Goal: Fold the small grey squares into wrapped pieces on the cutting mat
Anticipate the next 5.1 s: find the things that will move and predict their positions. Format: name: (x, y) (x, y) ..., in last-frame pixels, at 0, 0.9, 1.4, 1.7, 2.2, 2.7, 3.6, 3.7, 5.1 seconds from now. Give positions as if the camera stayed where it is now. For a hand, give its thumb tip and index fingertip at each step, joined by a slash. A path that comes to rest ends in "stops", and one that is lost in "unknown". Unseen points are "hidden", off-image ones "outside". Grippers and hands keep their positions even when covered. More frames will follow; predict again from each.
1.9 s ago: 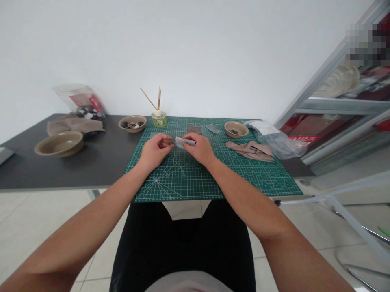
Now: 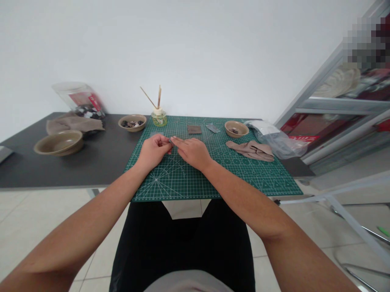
light grey sandpaper square: (172, 140) (172, 138) (172, 138) (174, 139) (178, 137) (172, 141) (176, 141) (179, 137) (180, 155)
left hand: (173, 145)/(169, 144) (174, 144)/(169, 142) (174, 144)/(166, 143) (174, 143)/(165, 142) (175, 145)/(170, 139) (175, 147)/(170, 145) (175, 142)/(168, 143) (175, 143)/(168, 144) (179, 149)/(177, 144)
right hand: (179, 148)/(169, 140) (180, 147)/(171, 136) (179, 147)/(170, 137) (180, 147)/(171, 137) (183, 143)/(177, 133) (179, 148)/(169, 139) (182, 147)/(175, 138) (183, 144)/(178, 135) (177, 147)/(177, 143)

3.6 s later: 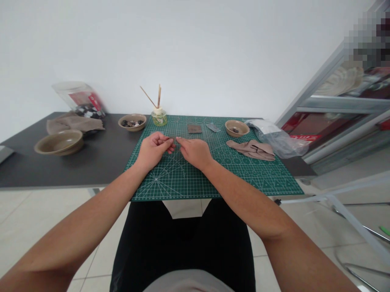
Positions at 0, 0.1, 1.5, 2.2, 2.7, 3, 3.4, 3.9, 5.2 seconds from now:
light grey sandpaper square: (176, 140) (179, 137) (180, 154) (180, 154) (180, 154) (179, 153) (177, 152) (181, 154) (183, 141)
small dark brown stone: (172, 141) (172, 141) (177, 144) (178, 144) (178, 145) (181, 146) (182, 148) (177, 144) (174, 143)
left hand: (174, 141)/(168, 143) (175, 143)/(168, 143) (179, 148)/(177, 143) (177, 147)/(179, 142) (170, 145)/(171, 141) (172, 152)/(179, 148) (177, 154)/(179, 148) (178, 151)/(179, 145) (176, 148)/(175, 141)
right hand: (181, 146)/(175, 138) (183, 143)/(178, 135) (177, 146)/(177, 143) (179, 146)/(180, 144) (175, 150)/(179, 144) (180, 150)/(180, 148) (181, 152)/(182, 150) (178, 148)/(179, 147) (178, 145)/(182, 145)

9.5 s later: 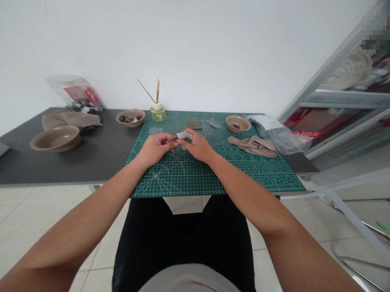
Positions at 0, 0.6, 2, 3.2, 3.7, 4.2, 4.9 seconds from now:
light grey sandpaper square: (183, 137) (184, 137) (183, 139) (183, 139) (187, 137) (187, 147) (187, 147)
small dark brown stone: (175, 140) (175, 138) (175, 142) (175, 142) (173, 135) (176, 140) (186, 134)
right hand: (177, 141)/(180, 139) (177, 140)/(179, 138) (177, 144)/(179, 141) (178, 144)/(179, 140) (183, 138)/(186, 127) (178, 139)/(181, 132) (186, 135)/(184, 135)

